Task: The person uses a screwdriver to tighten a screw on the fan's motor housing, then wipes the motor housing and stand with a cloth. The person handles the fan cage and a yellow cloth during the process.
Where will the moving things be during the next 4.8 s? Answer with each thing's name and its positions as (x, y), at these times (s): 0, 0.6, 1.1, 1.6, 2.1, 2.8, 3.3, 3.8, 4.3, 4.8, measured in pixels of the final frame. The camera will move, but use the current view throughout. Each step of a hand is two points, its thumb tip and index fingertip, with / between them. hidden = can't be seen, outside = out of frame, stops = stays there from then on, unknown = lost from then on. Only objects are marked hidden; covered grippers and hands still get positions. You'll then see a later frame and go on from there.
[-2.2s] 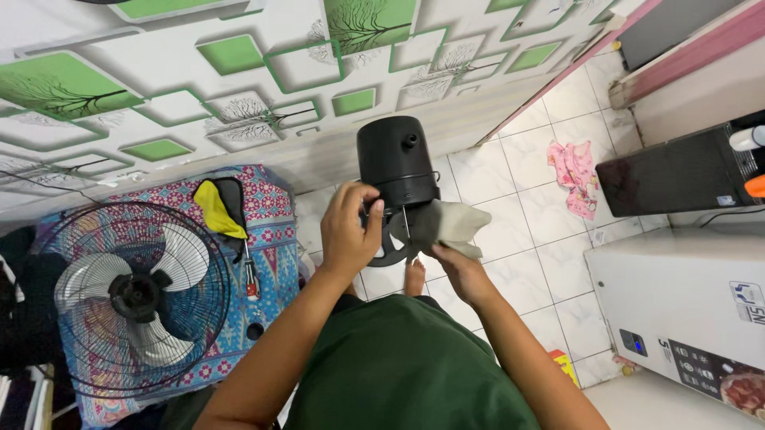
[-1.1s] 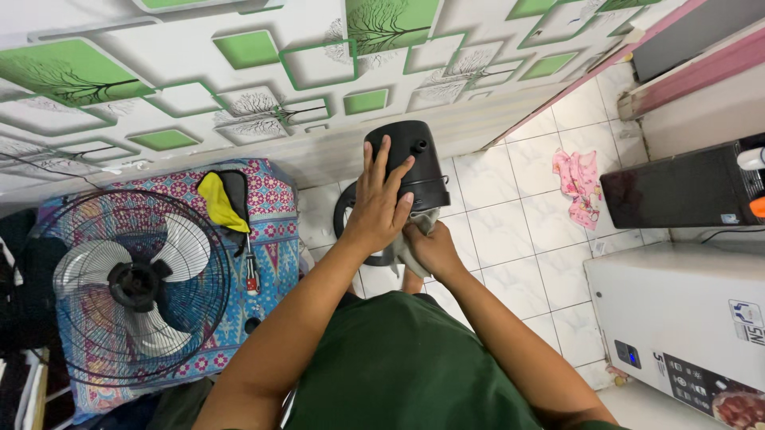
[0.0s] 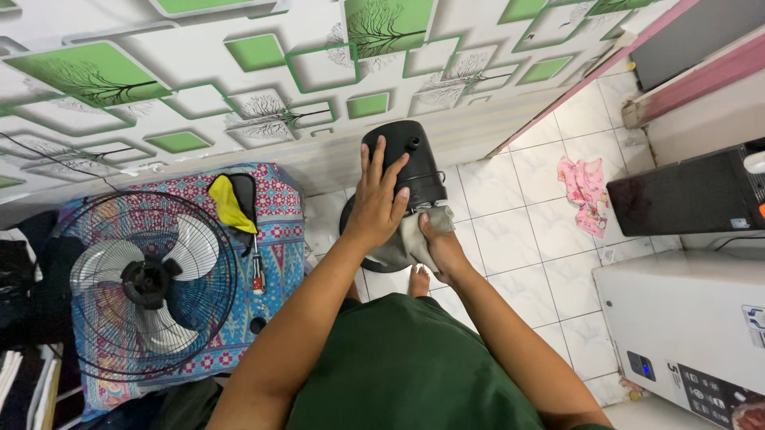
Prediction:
grey cleaning cloth: (416, 236) (407, 236) (399, 237) (398, 239) (403, 242) (395, 245) (395, 247) (402, 253) (459, 238) (445, 177)
left hand: (407, 189)/(406, 156) (384, 195)/(369, 167) (366, 306)/(365, 295) (367, 315)/(367, 306) (361, 292)/(357, 290) (431, 173)/(393, 126) (428, 174)/(398, 124) (428, 175)/(400, 125) stops
right hand: (424, 215)/(414, 213) (413, 216)/(409, 215) (410, 221)/(405, 221) (410, 223)/(405, 225) (413, 224)/(408, 228) (411, 219)/(413, 226) (411, 216)/(413, 230) (413, 225)/(406, 223) (461, 226)/(454, 217) (426, 222)/(447, 200)

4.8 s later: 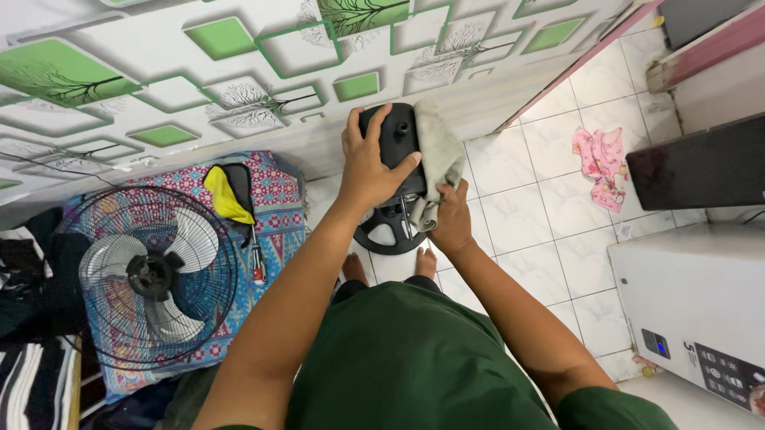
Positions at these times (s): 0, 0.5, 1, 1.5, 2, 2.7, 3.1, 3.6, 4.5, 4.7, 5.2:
grey cleaning cloth: (439, 158) (453, 236) (430, 190) (430, 210) (425, 209) (428, 212) (398, 247) (360, 249) (381, 230) (377, 223) (420, 232)
left hand: (417, 159)/(388, 105) (412, 158)/(382, 104) (416, 157)/(386, 103) (417, 152)/(386, 101) (417, 152)/(385, 100) (419, 150)/(385, 99) (365, 211)/(347, 197) (361, 258)/(350, 231) (369, 245)/(369, 224) (365, 230)/(368, 210) (406, 217)/(407, 212)
right hand: (421, 206)/(440, 183) (463, 216)/(462, 221) (426, 213)/(426, 193) (432, 216)/(438, 197) (426, 212)/(431, 201) (422, 211)/(428, 203) (409, 240)/(406, 235) (440, 222)/(436, 210) (423, 190)/(413, 160) stops

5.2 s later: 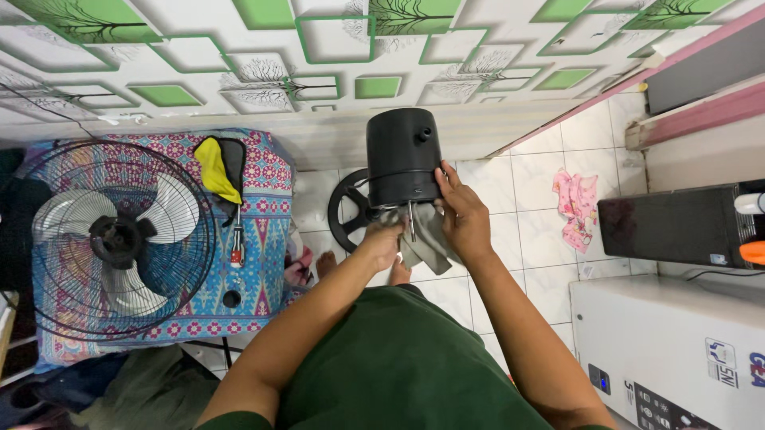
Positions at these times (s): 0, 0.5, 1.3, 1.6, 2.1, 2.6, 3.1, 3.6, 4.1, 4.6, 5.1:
grey cleaning cloth: (418, 239) (338, 213) (364, 179) (337, 184) (384, 124) (385, 107) (359, 185) (377, 139) (482, 125) (459, 112) (452, 109)
black fan motor housing on stand: (404, 156) (406, 153) (399, 159) (403, 158) (406, 157) (406, 160) (405, 162) (431, 151) (431, 156) stops
left hand: (408, 222)/(408, 217) (310, 199)/(320, 195) (349, 184)/(351, 168) (335, 192)/(326, 173) (393, 131)/(378, 118) (400, 98)/(388, 99) (365, 140)/(361, 166) (358, 127)/(361, 112) (458, 165)/(403, 105) (470, 173)/(402, 115) (460, 162)/(409, 113)
right hand: (440, 201)/(437, 169) (446, 200)/(438, 168) (441, 205)/(432, 172) (443, 202)/(436, 171) (440, 205)/(436, 174) (444, 206)/(436, 173) (446, 205)/(438, 175) (437, 215)/(487, 154) (473, 139)/(509, 91) (456, 100)/(456, 66) (452, 94)/(441, 85)

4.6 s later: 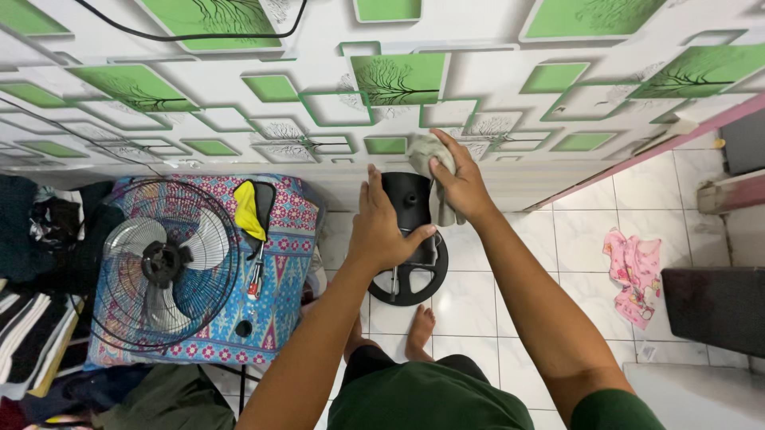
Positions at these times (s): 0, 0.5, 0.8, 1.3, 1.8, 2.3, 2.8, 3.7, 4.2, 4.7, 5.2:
grey cleaning cloth: (433, 170) (440, 166) (446, 194) (452, 219) (474, 222) (505, 204) (500, 189) (418, 240) (440, 261) (364, 223) (340, 225)
black fan motor housing on stand: (404, 213) (407, 208) (408, 209) (409, 208) (403, 211) (399, 214) (399, 214) (391, 217) (395, 213) (379, 203) (354, 206)
black power cord with switch box: hidden hidden hidden hidden (442, 224) (457, 225) (449, 200) hidden hidden hidden hidden
left hand: (434, 228)/(372, 169) (424, 216)/(379, 167) (423, 212)/(381, 164) (430, 209)/(385, 163) (428, 216)/(403, 189) (388, 230)/(375, 223) (362, 207)/(363, 201) (389, 225)/(370, 199) (377, 211)/(366, 192) (347, 230)/(349, 210) (325, 216)/(322, 198)
right hand: (428, 158)/(431, 128) (438, 152)/(433, 142) (437, 198)/(447, 180) (437, 230)/(466, 195) (458, 232)/(477, 187) (486, 219)/(517, 165) (486, 190)/(524, 151) (416, 265)/(435, 231) (435, 269)/(439, 245) (384, 251)/(377, 199) (345, 244)/(363, 194)

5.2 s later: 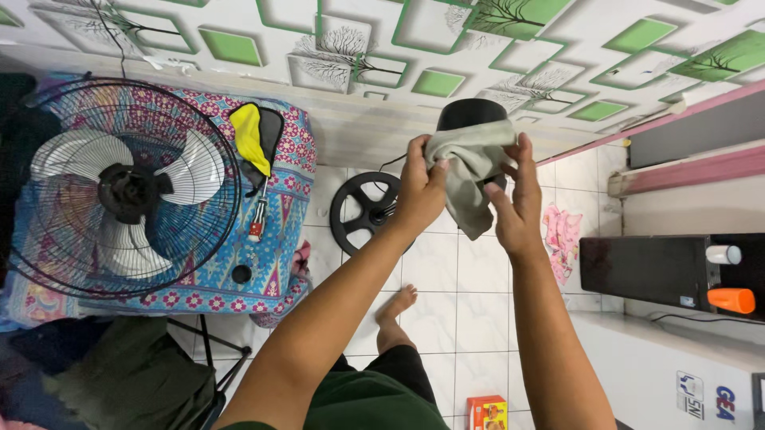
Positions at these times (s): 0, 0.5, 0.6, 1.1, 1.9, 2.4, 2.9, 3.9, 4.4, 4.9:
grey cleaning cloth: (470, 167) (411, 198) (420, 203) (446, 216) (424, 218) (420, 195) (437, 193) (461, 244) (441, 222) hidden
black fan motor housing on stand: (473, 149) (487, 142) (486, 150) (491, 150) (501, 161) (496, 153) (491, 153) (532, 174) (515, 170) (516, 174)
left hand: (444, 157)/(433, 137) (402, 188)/(387, 165) (415, 204)/(399, 170) (438, 191)/(435, 177) (424, 201)/(425, 188) (419, 193)/(421, 184) (433, 192)/(437, 182) (498, 179)/(488, 151) (533, 192)/(537, 138) (538, 197)/(545, 143)
right hand: (489, 187)/(521, 134) (497, 179)/(512, 151) (502, 185)/(510, 157) (498, 191)/(506, 167) (507, 202)/(519, 177) (506, 194)/(520, 168) (500, 194)/(512, 170) (464, 239)/(480, 224) (457, 213)/(466, 203) (439, 221)/(437, 220)

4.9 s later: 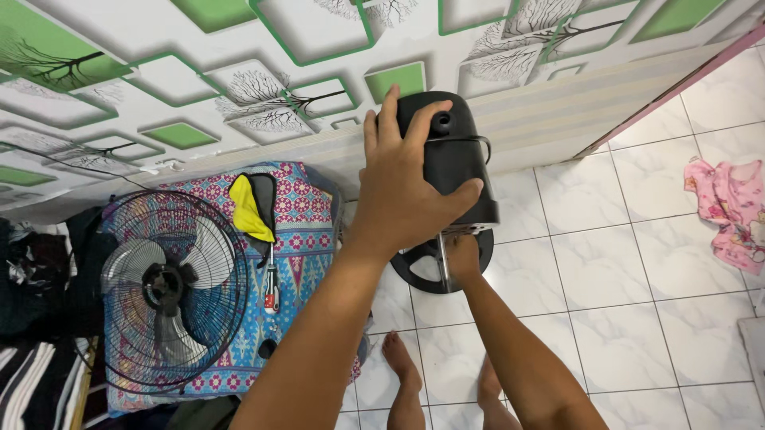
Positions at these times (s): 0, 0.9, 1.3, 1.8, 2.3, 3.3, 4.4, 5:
grey cleaning cloth: hidden hidden hidden hidden hidden (463, 361) (444, 307) (473, 312)
black fan motor housing on stand: (445, 161) (439, 153) (451, 130) (443, 135) (447, 141) (428, 140) stops
left hand: (474, 188)/(447, 103) (468, 177)/(438, 97) (472, 158)/(423, 78) (454, 161)/(413, 82) (476, 168)/(440, 79) (415, 277)/(427, 276) (415, 270)/(432, 272) (429, 286)/(433, 279)
right hand: (449, 233)/(449, 232) (430, 234)/(435, 225) (406, 251)/(413, 243) (418, 247)/(425, 242) (455, 232)/(465, 233) (459, 346)/(450, 332) (443, 333)/(452, 300) (478, 285)/(482, 279)

